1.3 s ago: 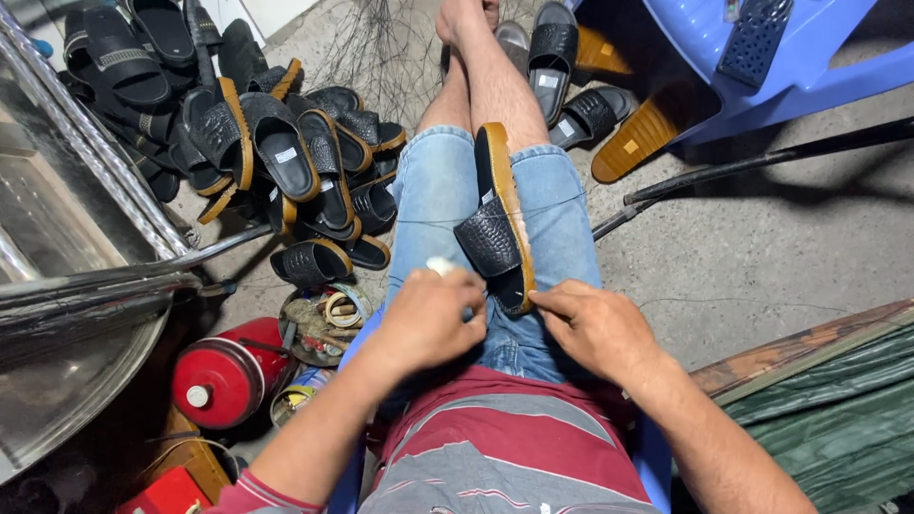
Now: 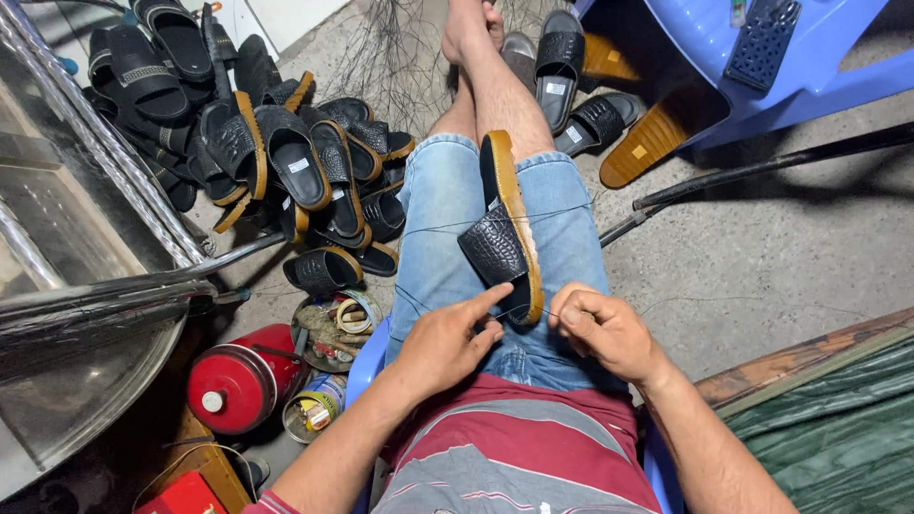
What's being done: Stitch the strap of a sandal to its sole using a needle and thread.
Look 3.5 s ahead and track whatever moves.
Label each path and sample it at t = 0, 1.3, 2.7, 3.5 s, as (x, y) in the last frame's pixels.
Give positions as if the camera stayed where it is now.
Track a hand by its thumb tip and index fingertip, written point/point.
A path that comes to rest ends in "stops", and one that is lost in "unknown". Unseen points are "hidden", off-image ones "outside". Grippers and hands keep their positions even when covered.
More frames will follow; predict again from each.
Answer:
stitching needle tool: (568, 316) (580, 308) hidden (534, 314)
left hand: (501, 337)/(512, 290) (519, 334)/(524, 302) (531, 318)/(531, 315) (520, 321)/(530, 314)
right hand: (559, 313)/(551, 331) (551, 314)/(542, 310) (561, 325)/(537, 312) (546, 333)/(533, 326)

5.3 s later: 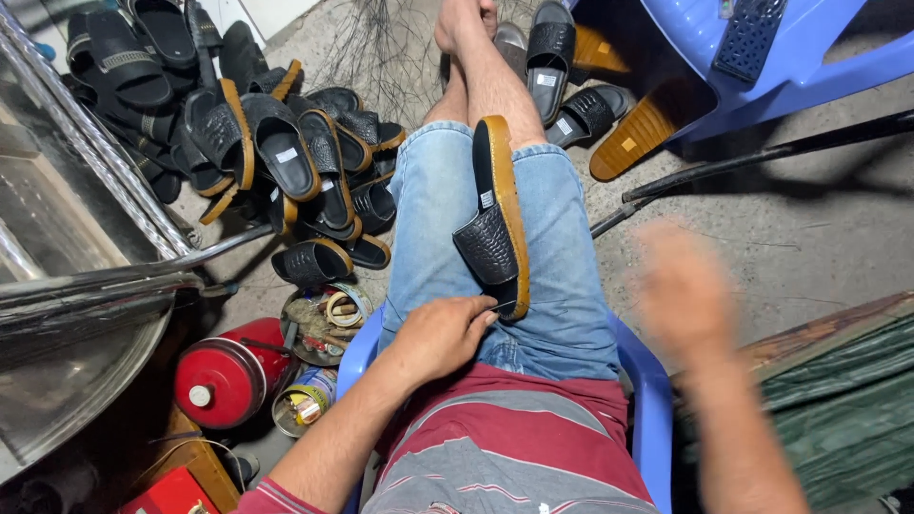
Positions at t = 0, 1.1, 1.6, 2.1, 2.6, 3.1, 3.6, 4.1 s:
black sewing thread: (503, 306) (410, 288) (514, 309) (519, 309) (514, 298) (520, 292) (508, 303) (508, 297)
left hand: (494, 317)/(496, 304) (303, 250)/(307, 260) (517, 317)/(515, 305) (525, 313)/(527, 309) (497, 326)/(500, 325) (511, 316)/(520, 292) (513, 312)/(499, 303) (511, 312)/(503, 297)
right hand: (674, 268)/(679, 242) (571, 315)/(548, 296) (558, 313)/(534, 300) (549, 308)/(533, 298) (540, 311)/(528, 302) (542, 313)/(531, 303) (548, 317)/(531, 305) (535, 314)/(528, 305)

